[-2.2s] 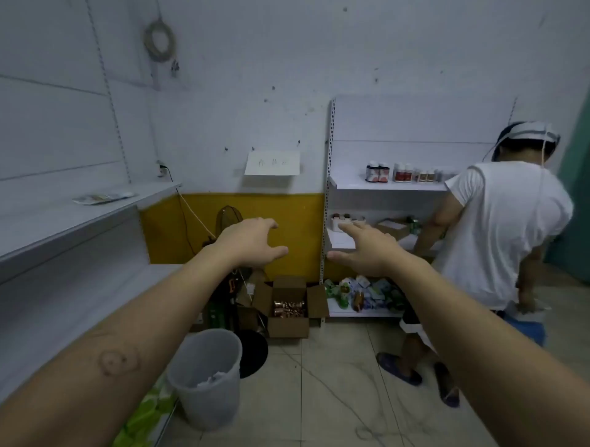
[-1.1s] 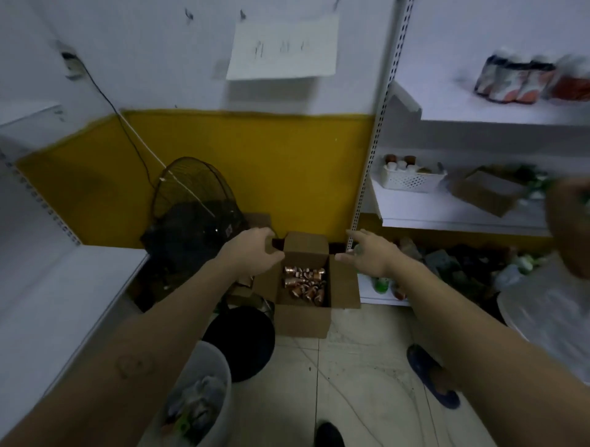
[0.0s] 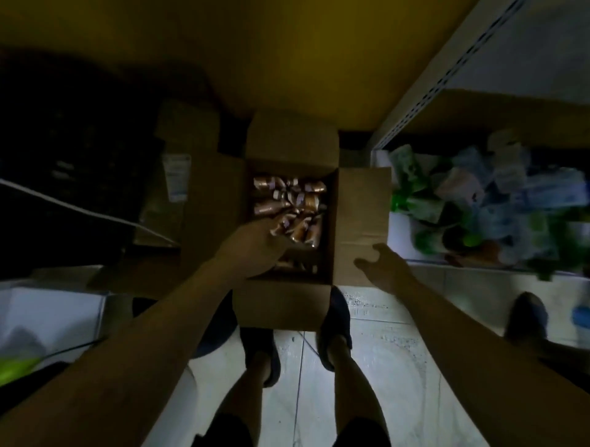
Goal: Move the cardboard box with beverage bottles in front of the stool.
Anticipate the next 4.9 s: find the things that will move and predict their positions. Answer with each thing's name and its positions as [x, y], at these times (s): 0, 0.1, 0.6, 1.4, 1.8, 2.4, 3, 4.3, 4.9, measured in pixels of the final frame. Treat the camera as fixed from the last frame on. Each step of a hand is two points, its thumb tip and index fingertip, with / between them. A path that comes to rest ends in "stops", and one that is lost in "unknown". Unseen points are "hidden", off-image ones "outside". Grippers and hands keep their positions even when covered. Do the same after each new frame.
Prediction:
open cardboard box: [289, 224] [289, 224] [289, 224] [291, 219] [293, 221] [284, 274] [320, 324] outside outside
brown Nescafe bottle: [282, 224] [282, 224] [282, 224] [275, 213] [280, 213] [261, 264] hidden hidden hidden
brown Nescafe bottle: [295, 266] [295, 266] [295, 266] [288, 256] [292, 256] [284, 306] outside outside outside
brown Nescafe bottle: [269, 207] [269, 207] [269, 207] [266, 201] [271, 201] [255, 236] [220, 312] outside outside
brown Nescafe bottle: [314, 231] [314, 231] [314, 231] [302, 220] [309, 221] [316, 280] outside outside outside
brown Nescafe bottle: [305, 200] [305, 200] [305, 200] [286, 189] [294, 190] [297, 231] outside hidden hidden
brown Nescafe bottle: [301, 229] [301, 229] [301, 229] [290, 219] [296, 219] [294, 273] outside outside outside
brown Nescafe bottle: [270, 183] [270, 183] [270, 183] [266, 178] [272, 179] [259, 208] [220, 225] outside hidden
brown Nescafe bottle: [313, 187] [313, 187] [313, 187] [295, 180] [304, 181] [314, 219] [503, 331] hidden hidden
left hand: [289, 235]/[288, 233] [293, 238]/[294, 236] [266, 249]/[257, 241] [235, 234]/[227, 237] [245, 229]/[240, 243] [209, 223]/[192, 214] unknown
right hand: [352, 260]/[373, 245] [356, 250]/[376, 237] [366, 252]/[390, 247] [323, 236]/[335, 243] [337, 242]/[339, 251] [376, 258]/[387, 264] unknown

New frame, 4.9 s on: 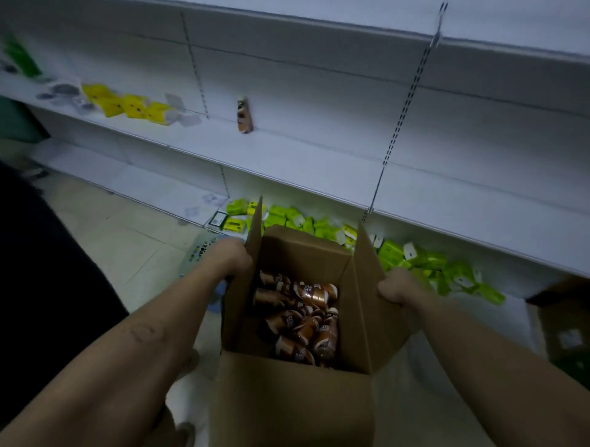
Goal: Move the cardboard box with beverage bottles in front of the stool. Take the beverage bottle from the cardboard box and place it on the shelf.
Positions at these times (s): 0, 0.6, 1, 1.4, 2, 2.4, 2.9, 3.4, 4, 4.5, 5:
open cardboard box: [302, 327] [331, 279] [346, 277] [311, 285] [310, 327] [320, 338] [315, 335] stops
brown Nescafe bottle: [284, 321] [319, 263] [346, 258] [319, 268] [320, 317] [324, 326] [296, 301] [296, 301] [327, 353] [321, 339] [320, 268]
brown Nescafe bottle: [299, 353] [319, 296] [336, 282] [295, 286] [299, 324] [306, 328] [283, 305] [283, 305] [308, 343] [301, 349] [302, 274]
brown Nescafe bottle: [273, 299] [319, 270] [347, 280] [327, 294] [332, 334] [343, 346] stops
brown Nescafe bottle: [326, 337] [343, 321] [359, 339] [306, 351] [296, 370] [311, 379] stops
brown Nescafe bottle: [310, 293] [349, 281] [373, 300] [339, 321] [330, 360] [339, 371] stops
brown Nescafe bottle: [307, 329] [330, 307] [352, 320] [309, 330] [305, 356] [318, 365] stops
brown Nescafe bottle: [276, 279] [328, 260] [360, 275] [344, 297] [346, 343] [357, 357] stops
brown Nescafe bottle: [324, 289] [361, 282] [389, 304] [350, 337] [333, 380] [343, 389] stops
left hand: [246, 257]/[240, 260] [309, 225]/[299, 227] [328, 233]/[323, 239] [327, 238]/[317, 234] [340, 291]/[333, 284] [340, 296]/[338, 291] [301, 280]/[311, 281] [291, 292]/[305, 293] [319, 346]/[333, 350] [312, 333]/[319, 332] [304, 269]/[325, 268]
right hand: [381, 282]/[387, 288] [391, 293]/[389, 303] [383, 305]/[388, 316] [327, 328]/[327, 337] [306, 370]/[301, 376] [297, 372]/[291, 376] [279, 301]/[288, 316] [286, 301]/[287, 316] [312, 347]/[307, 347] [308, 340]/[304, 355] [305, 275]/[314, 285]

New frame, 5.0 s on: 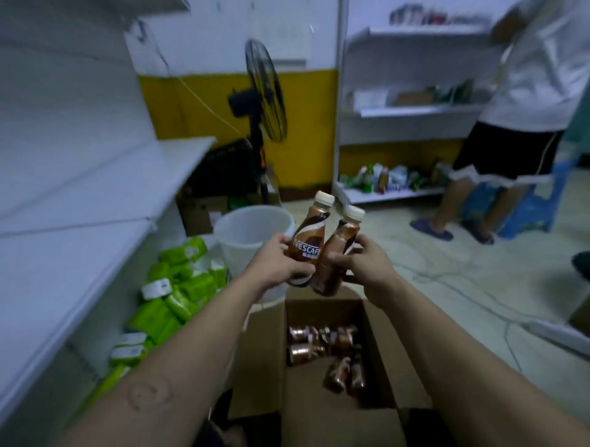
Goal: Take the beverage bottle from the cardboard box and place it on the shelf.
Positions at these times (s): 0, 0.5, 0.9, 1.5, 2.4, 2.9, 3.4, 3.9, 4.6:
brown Nescafe bottle: [308, 241] [198, 144] outside hidden hidden hidden hidden hidden hidden
brown Nescafe bottle: [336, 253] [250, 145] [44, 188] hidden hidden hidden hidden hidden hidden
left hand: [317, 273]/[298, 246] [212, 184]/[196, 126] [13, 215]/outside unknown
right hand: [329, 262]/[336, 243] [240, 158]/[250, 120] [42, 206]/[34, 167] unknown

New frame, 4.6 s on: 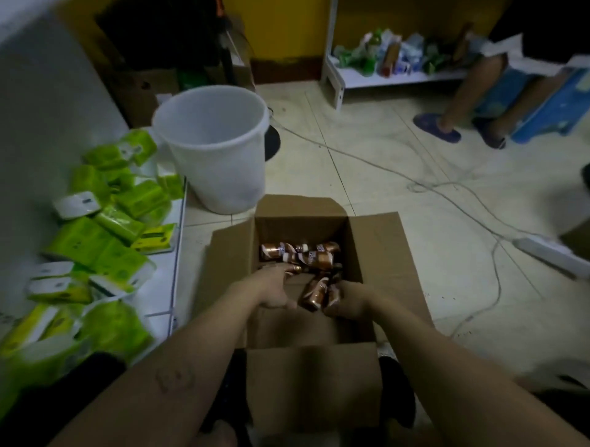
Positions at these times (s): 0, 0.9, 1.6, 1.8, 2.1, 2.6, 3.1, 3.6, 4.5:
brown Nescafe bottle: [286, 270] [291, 285] [296, 295] [282, 248] [153, 98] hidden hidden hidden hidden
brown Nescafe bottle: [334, 292] [333, 287] [318, 295] [312, 247] [225, 91] hidden hidden hidden hidden
left hand: [296, 303]/[287, 273] [290, 303]/[277, 291] [308, 307]/[293, 302] [296, 270]/[282, 255] [199, 145]/[158, 107] unknown
right hand: [324, 313]/[331, 293] [326, 306]/[341, 288] [310, 308]/[317, 305] [294, 265]/[310, 251] [192, 115]/[212, 78] unknown

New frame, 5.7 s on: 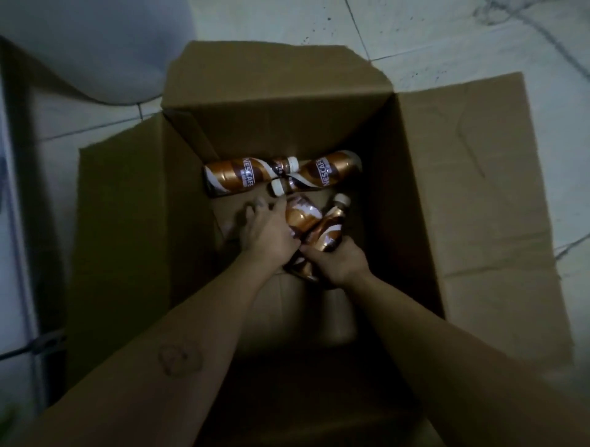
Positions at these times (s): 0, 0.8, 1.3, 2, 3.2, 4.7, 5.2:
brown Nescafe bottle: [297, 215] [255, 295] [278, 261] hidden hidden hidden hidden
brown Nescafe bottle: [322, 237] [328, 295] [351, 268] hidden hidden hidden hidden
left hand: [301, 241]/[286, 198] [280, 308]/[243, 294] [301, 336]/[267, 237] unknown
right hand: [300, 249]/[325, 246] [311, 322]/[329, 289] [331, 328]/[333, 261] unknown

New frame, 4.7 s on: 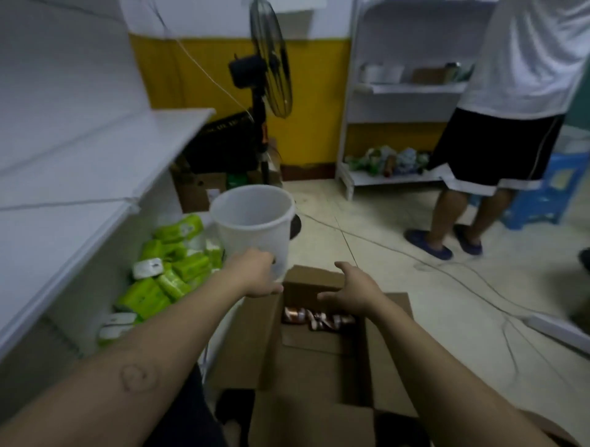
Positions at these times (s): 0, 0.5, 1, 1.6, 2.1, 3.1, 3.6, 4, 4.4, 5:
brown Nescafe bottle: [297, 316] [297, 316] [303, 317] [303, 349] [275, 221] outside outside outside outside outside
brown Nescafe bottle: [334, 322] [334, 322] [331, 320] [328, 354] [301, 222] outside outside outside outside outside
left hand: [286, 288]/[271, 263] [304, 336]/[299, 314] [300, 324]/[297, 306] [312, 356]/[300, 346] [289, 230]/[271, 215] outside outside outside unknown
right hand: [314, 297]/[333, 261] [332, 351]/[345, 333] [334, 336]/[337, 313] [322, 365]/[333, 363] [289, 227]/[296, 228] outside outside outside unknown

